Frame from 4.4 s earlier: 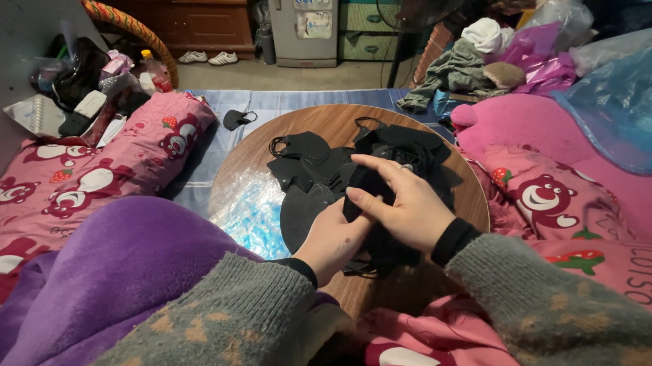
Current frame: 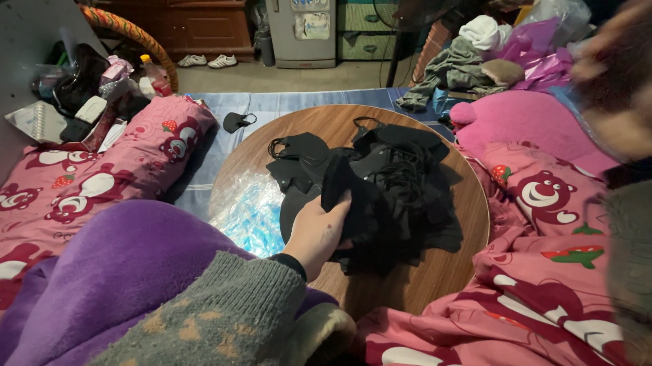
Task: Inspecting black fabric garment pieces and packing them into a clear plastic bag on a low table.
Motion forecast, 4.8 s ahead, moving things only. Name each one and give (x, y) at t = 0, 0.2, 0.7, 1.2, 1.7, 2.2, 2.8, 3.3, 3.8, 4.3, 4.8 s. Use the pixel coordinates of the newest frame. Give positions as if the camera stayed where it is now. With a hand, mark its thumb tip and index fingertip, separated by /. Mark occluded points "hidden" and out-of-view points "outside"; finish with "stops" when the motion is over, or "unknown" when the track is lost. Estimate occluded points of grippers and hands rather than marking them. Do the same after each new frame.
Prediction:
stack of black face masks: (348, 195) (348, 195) (350, 196) (352, 198) (351, 197) (354, 198) (369, 211) (375, 209) (375, 215) (372, 215) (350, 193)
black face mask: hidden hidden (438, 208) (435, 211) (462, 168) (440, 136) (378, 203) hidden hidden hidden hidden
left hand: (350, 189)/(356, 203) (348, 188)/(356, 200) (356, 189)/(355, 206) (356, 191)/(354, 207) (353, 190)/(357, 204) (348, 181)/(365, 197) (335, 152)/(378, 181) (386, 198)/(388, 211) (387, 213)/(379, 222) (370, 199)/(367, 217) (351, 169)/(352, 189)
right hand: (597, 25)/(589, 37) (511, 110)/(512, 103) (439, 228)/(450, 200) (426, 225)/(442, 200) (482, 161)/(478, 157) (467, 124)/(476, 106) (381, 174)/(385, 161) (373, 171)/(377, 160) (355, 188)/(349, 159) (350, 198)/(351, 152) (406, 201)/(400, 188)

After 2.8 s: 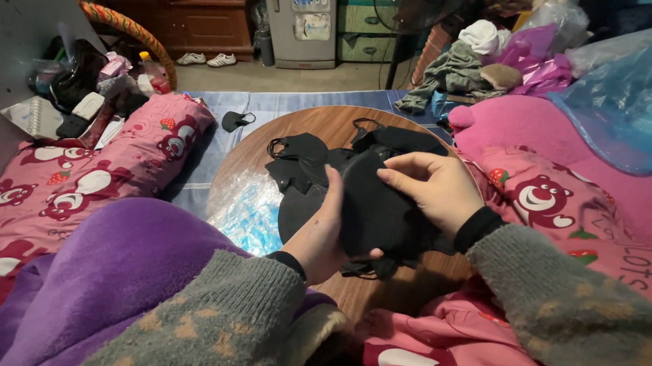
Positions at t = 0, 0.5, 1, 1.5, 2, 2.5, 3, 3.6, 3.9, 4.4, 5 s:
stack of black face masks: (369, 211) (374, 209) (374, 215) (371, 215) (349, 193) (386, 216) (401, 211) stops
left hand: (336, 151)/(377, 181) (385, 199)/(387, 212) (386, 213)/(377, 222) (369, 199)/(366, 217) (351, 169)/(352, 189) (391, 204)/(382, 219) (327, 225)/(300, 230) (295, 236)/(278, 242) (288, 244)/(276, 252) (277, 252)/(272, 261) (250, 207)/(259, 212)
right hand: (380, 174)/(384, 162) (372, 171)/(376, 160) (355, 188)/(349, 159) (350, 198)/(351, 152) (404, 202)/(399, 189) (378, 193)/(374, 191) (404, 172)/(402, 180) (396, 176)/(395, 183) (396, 179)/(394, 186) (393, 181)/(393, 188) (391, 180)/(393, 188)

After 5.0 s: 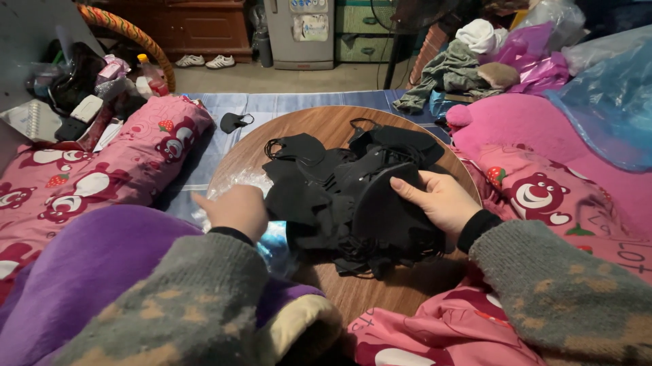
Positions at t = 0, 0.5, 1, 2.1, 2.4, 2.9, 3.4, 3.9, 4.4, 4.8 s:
stack of black face masks: (392, 211) (390, 210) (368, 219) (388, 208) (387, 207) (385, 208) (381, 213) (383, 213) (382, 220) (373, 225)
clear plastic bag: (242, 198) (255, 169) (332, 182) (352, 158) (347, 176) (349, 180) (342, 174) (349, 172) (349, 159) (346, 162)
left hand: (247, 207)/(256, 212) (259, 163)/(250, 163) (356, 213)/(355, 212) (343, 187)/(330, 160) (334, 184)/(302, 147) (319, 173)/(322, 168) (285, 170)/(291, 172) (304, 166)/(323, 176) (296, 141)/(304, 135) (336, 162)/(345, 163)
right hand: (386, 178)/(388, 186) (383, 178)/(383, 186) (369, 176)/(356, 187) (399, 161)/(386, 172) (401, 160)/(387, 169) (394, 165)/(383, 178) (388, 168)/(382, 179) (385, 171)/(383, 183) (377, 182)/(379, 198) (359, 212)/(355, 193)

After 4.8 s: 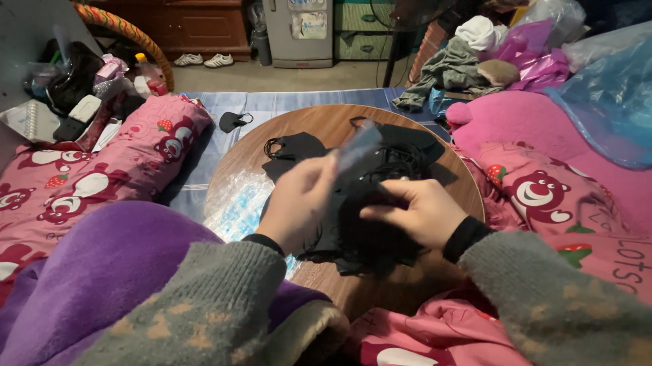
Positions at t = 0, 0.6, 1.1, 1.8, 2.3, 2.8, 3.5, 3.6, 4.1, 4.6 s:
stack of black face masks: (375, 224) (378, 224) (378, 225) (384, 232) (384, 224) (378, 214) (379, 201) (379, 196) (375, 205) (372, 204)
clear plastic bag: (348, 161) (347, 175) (350, 176) (342, 171) (342, 165) (345, 176) (374, 183) (379, 180) (379, 200) (374, 199)
left hand: (338, 161)/(346, 162) (358, 186)/(366, 182) (361, 192)/(370, 185) (363, 196)/(372, 180) (365, 197)/(373, 170) (368, 195)/(368, 167) (427, 239)/(434, 213) (434, 250)/(436, 219) (344, 170)/(346, 186) (357, 178)/(358, 187)
right hand: (360, 211)/(356, 191) (367, 217)/(362, 187) (367, 223)/(364, 199) (371, 183)/(367, 199) (379, 188)/(371, 195) (371, 179)/(367, 182) (391, 193)/(384, 189) (396, 189)/(390, 184) (375, 211)/(375, 189) (386, 190)/(377, 176)

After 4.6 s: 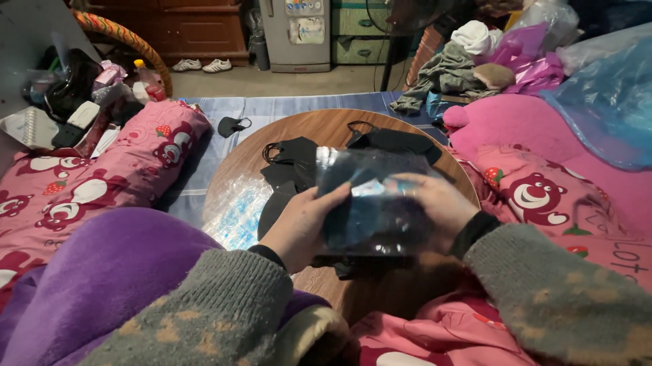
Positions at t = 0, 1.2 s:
left hand: (356, 183)/(356, 192) (370, 188)/(368, 191)
right hand: (384, 194)/(375, 180) (386, 175)/(385, 178)

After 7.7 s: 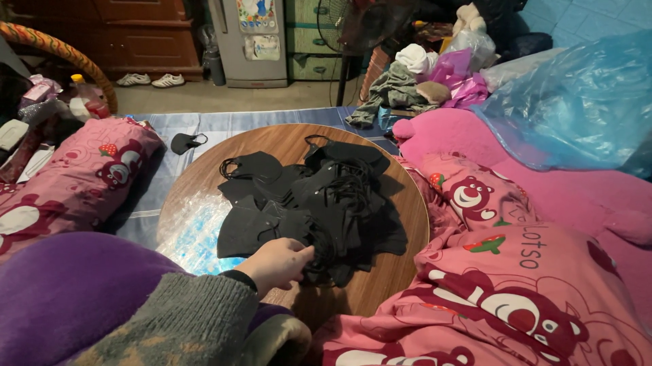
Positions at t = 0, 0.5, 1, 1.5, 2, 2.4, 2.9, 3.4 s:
black face mask: hidden hidden hidden (333, 193) (330, 197) (365, 198) (387, 167) (323, 211)
left hand: (319, 246)/(302, 256) (317, 248)/(302, 259) (318, 253)/(307, 266) (321, 259)/(309, 273) (324, 267)/(309, 287) (322, 266)/(311, 283) (322, 234)/(314, 265) (304, 191)/(316, 199)

